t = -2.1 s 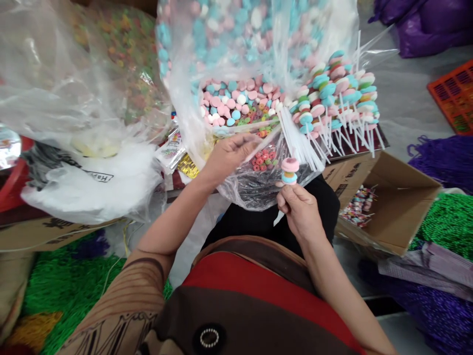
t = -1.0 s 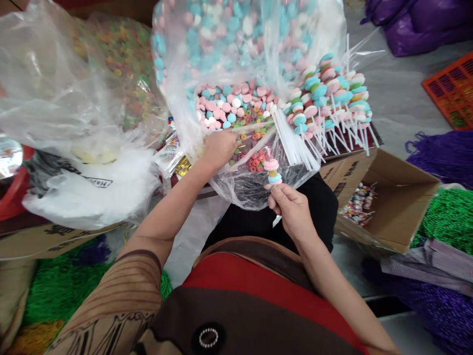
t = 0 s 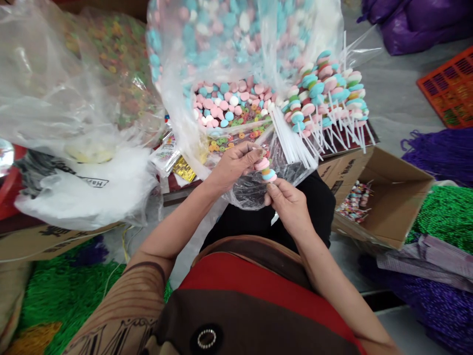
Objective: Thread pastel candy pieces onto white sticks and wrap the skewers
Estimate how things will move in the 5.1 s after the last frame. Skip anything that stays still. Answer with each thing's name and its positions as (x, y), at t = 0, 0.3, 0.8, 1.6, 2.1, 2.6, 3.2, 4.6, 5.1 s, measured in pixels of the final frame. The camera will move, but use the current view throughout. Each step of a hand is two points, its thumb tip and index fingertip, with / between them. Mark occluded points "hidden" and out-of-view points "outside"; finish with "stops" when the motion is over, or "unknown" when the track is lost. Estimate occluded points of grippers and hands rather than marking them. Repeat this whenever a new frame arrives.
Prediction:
pastel candy skewer: (266, 172) (269, 171) (273, 170) (274, 167) (302, 147) (295, 152) (298, 150) (282, 178) (274, 168)
green gummy ring: (259, 155) (263, 154) (269, 153) (269, 153) (299, 126) (293, 131) (298, 130) (271, 163) (264, 155)
blue and white candy piece: hidden hidden hidden (232, 114) (285, 160) (277, 167) (283, 164) (270, 155) (269, 148)
left hand: (270, 146)/(260, 155) (268, 151)/(259, 161) (243, 145)/(254, 142) (229, 118)/(231, 116) (278, 163)/(278, 157) (271, 156)/(288, 146) (287, 157)/(289, 151) (273, 155)/(272, 151) (266, 146)/(264, 141)
right hand: (266, 182)/(263, 186) (275, 178)/(273, 188) (277, 175)/(273, 186) (276, 177)/(276, 184) (282, 157)/(288, 170) (278, 163)/(279, 174) (276, 161)/(278, 171) (282, 188)/(271, 199) (275, 183)/(270, 185)

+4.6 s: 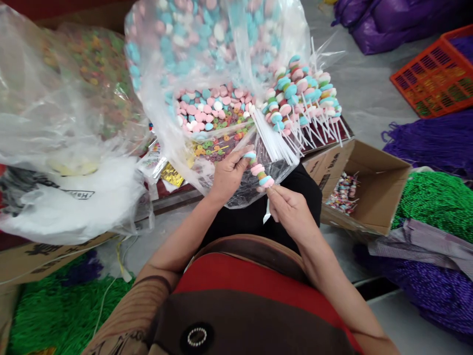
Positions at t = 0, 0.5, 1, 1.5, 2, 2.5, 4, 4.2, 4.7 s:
pastel candy skewer: (262, 176) (253, 168) (269, 150) (325, 91) stops
green gummy ring: (253, 163) (247, 156) (258, 139) hidden hidden hidden hidden hidden hidden
blue and white candy piece: (251, 155) (247, 149) (256, 131) (322, 78) (321, 71) stops
white skewer stick: hidden hidden hidden hidden (266, 136) (258, 147) (280, 199) stops
left hand: (255, 155)/(254, 151) (246, 147)/(245, 142) (234, 138)/(236, 130) (222, 148)/(223, 144) (225, 154)/(228, 150) (238, 144)/(241, 139) (232, 137)/(235, 135) (197, 122)/(201, 126) (193, 120)/(197, 118)
right hand: (265, 186)/(257, 197) (259, 182)/(256, 184) (284, 163)/(276, 173) (329, 99)/(319, 104) (265, 146)/(268, 147) (265, 159)/(264, 161) (271, 186)/(264, 172) (269, 187)/(262, 174) (269, 187)/(262, 176)

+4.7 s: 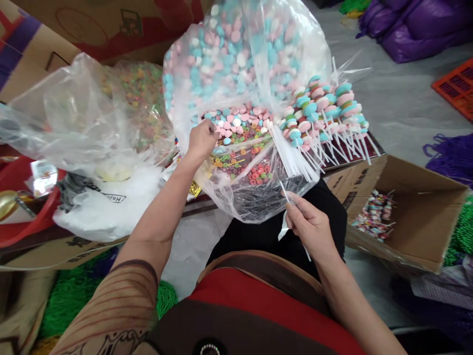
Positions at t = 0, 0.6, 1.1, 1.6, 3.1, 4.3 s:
white skewer stick: (294, 218) (292, 220) (293, 218) (303, 197) (286, 208) (296, 208)
blue and white candy piece: hidden hidden hidden (284, 178) (272, 176) (292, 196)
pink candy piece: hidden hidden (226, 135) (276, 171) (268, 176) (290, 191)
left hand: (213, 135)/(217, 133) (220, 133)/(222, 130) (224, 134)/(228, 135) (286, 172)/(279, 171) (277, 174)/(277, 172) (286, 197)/(296, 190)
right hand: (286, 203)/(278, 191) (282, 205)/(276, 194) (284, 203)/(277, 196) (283, 181)/(281, 179) (280, 206)/(269, 196) (287, 196)/(288, 214)

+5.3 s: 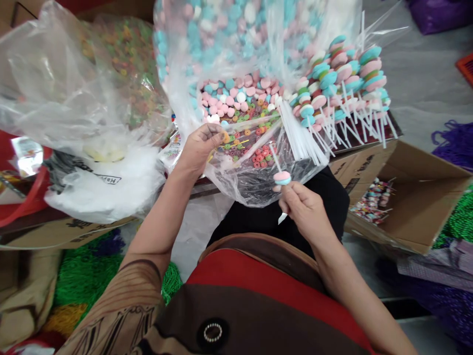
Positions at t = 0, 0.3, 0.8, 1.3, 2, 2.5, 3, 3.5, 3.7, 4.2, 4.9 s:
white skewer stick: (284, 182) (268, 182) (269, 186) (274, 182) (282, 179) (277, 183) (275, 185) (297, 163) (299, 155) (306, 157) (296, 164)
blue and white candy piece: (283, 181) (268, 181) (268, 185) (273, 181) (282, 179) (276, 183) (274, 185) (296, 162) (298, 153) (305, 155) (296, 161)
pink candy piece: (282, 177) (266, 176) (267, 179) (272, 176) (281, 174) (276, 178) (273, 180) (297, 156) (298, 147) (306, 149) (295, 156)
orange gummy ring: (225, 138) (247, 145) (254, 153) (259, 152) (279, 168) (273, 171) (271, 174) (297, 148) (297, 138) (307, 141) (295, 148)
white candy piece: hidden hidden hidden hidden hidden hidden hidden (254, 129) (283, 158) (289, 168) (281, 165)
white candy piece: hidden hidden hidden hidden hidden hidden hidden (249, 141) (277, 173) (280, 162) (279, 167)
left hand: (226, 134)/(222, 134) (250, 139)/(241, 141) (258, 150)/(250, 150) (261, 147)/(248, 148) (274, 161)/(276, 156) (213, 117)/(210, 117) (214, 123)/(215, 118) (259, 128)/(255, 133) (295, 164)/(285, 164) (289, 166)/(277, 155) (285, 172)/(285, 141)
right hand: (280, 184)/(274, 194) (268, 185)/(264, 195) (269, 190)/(266, 200) (271, 182)/(264, 191) (278, 181)/(275, 193) (273, 184)/(269, 193) (271, 187)/(267, 194) (287, 165)/(284, 175) (284, 157)/(282, 153) (297, 159)/(299, 171) (284, 167)/(282, 161)

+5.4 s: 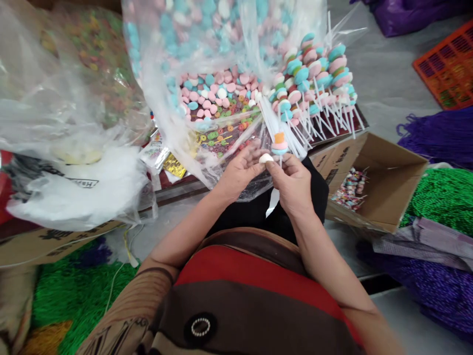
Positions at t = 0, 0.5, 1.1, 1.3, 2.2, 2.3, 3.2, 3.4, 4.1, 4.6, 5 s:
white skewer stick: (280, 154) (278, 161) (273, 181) (273, 179) (283, 169) stops
blue and white candy piece: (279, 152) (278, 159) (272, 180) (272, 178) (283, 169) (281, 171) (284, 171) (286, 171) (283, 170) stops
pink candy piece: (279, 146) (278, 154) (271, 176) (271, 174) (282, 165) (280, 166) (283, 166) (285, 166) (283, 165) stops
orange gummy ring: (279, 138) (277, 146) (267, 169) (266, 168) (282, 158) (278, 160) (283, 160) (285, 160) (282, 159) stops
white candy piece: (266, 158) (247, 143) (251, 143) (252, 146) (281, 148) (278, 149) (282, 150) (285, 150) (282, 149) stops
white candy piece: (264, 161) (243, 146) (248, 146) (250, 149) (281, 152) (278, 153) (283, 154) (285, 154) (281, 153) stops
pink candy piece: hidden hidden hidden hidden hidden hidden (209, 106) (225, 123) (216, 153) stops
left hand: (270, 164)/(266, 142) (248, 145)/(244, 143) (252, 148)/(248, 139) (248, 153)/(250, 144) (220, 126)/(229, 116) (194, 108)/(203, 109) (200, 106)/(209, 107) (214, 121)/(224, 122) (227, 130)/(232, 130) (239, 127)/(242, 129) (241, 131)/(246, 134)
right hand: (266, 160)/(271, 162) (276, 164)/(269, 176) (273, 185)/(268, 197) (272, 183)/(264, 192) (276, 171)/(271, 180) (277, 173)/(272, 182) (281, 173)/(274, 181) (283, 172)/(277, 183) (280, 171)/(275, 182) stops

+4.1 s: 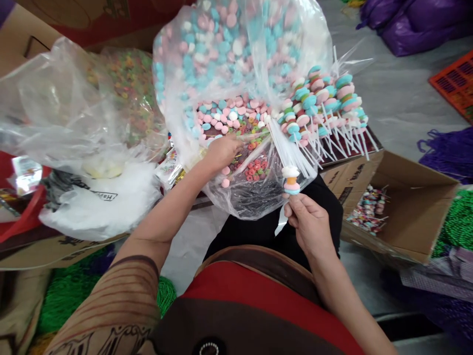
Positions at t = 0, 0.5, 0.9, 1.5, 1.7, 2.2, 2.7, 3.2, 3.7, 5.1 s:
white skewer stick: (293, 192) (292, 193) (291, 193) (277, 189) (278, 189) (283, 193) (290, 194) (283, 195) (275, 196) (279, 207)
blue and white candy piece: (292, 191) (292, 192) (290, 193) (277, 188) (278, 188) (283, 192) (289, 194) (282, 194) (275, 196) (279, 206)
pink candy piece: (292, 186) (292, 187) (290, 188) (275, 184) (277, 183) (282, 187) (289, 189) (281, 189) (274, 190) (277, 201)
orange gummy ring: (291, 180) (291, 181) (289, 182) (273, 178) (274, 177) (281, 183) (288, 184) (280, 185) (274, 185) (275, 195)
white candy piece: (290, 171) (290, 172) (288, 172) (270, 169) (272, 167) (280, 175) (287, 173) (278, 174) (275, 174) (272, 185)
white candy piece: (290, 175) (290, 176) (289, 176) (271, 173) (273, 171) (281, 179) (288, 178) (279, 179) (275, 179) (273, 189)
red-orange gummy ring: hidden hidden hidden (262, 151) (267, 157) (278, 170) (286, 167) (275, 168) (274, 167) (268, 178)
pink candy piece: (225, 171) (225, 171) (225, 171) (225, 171) (225, 171) (225, 171) (227, 172) (222, 176) (223, 169) (259, 167)
pink candy piece: (225, 182) (225, 182) (225, 182) (225, 182) (225, 182) (225, 182) (225, 182) (227, 184) (220, 174) (257, 170)
left hand: (237, 148)/(241, 148) (249, 146)/(251, 147) (250, 150)/(255, 152) (266, 150)/(259, 149) (269, 157)/(266, 156) (285, 166)/(277, 171) (224, 166)/(228, 166) (225, 176)/(225, 175) (231, 170)/(225, 168) (260, 163)/(256, 163)
right hand: (289, 192)/(284, 203) (290, 194)/(284, 203) (287, 194)/(283, 205) (275, 192)/(269, 203) (276, 191)/(268, 199) (279, 193)/(276, 198) (286, 194)/(286, 205) (279, 196)/(281, 209) (259, 195)/(259, 190) (279, 210)/(270, 216)

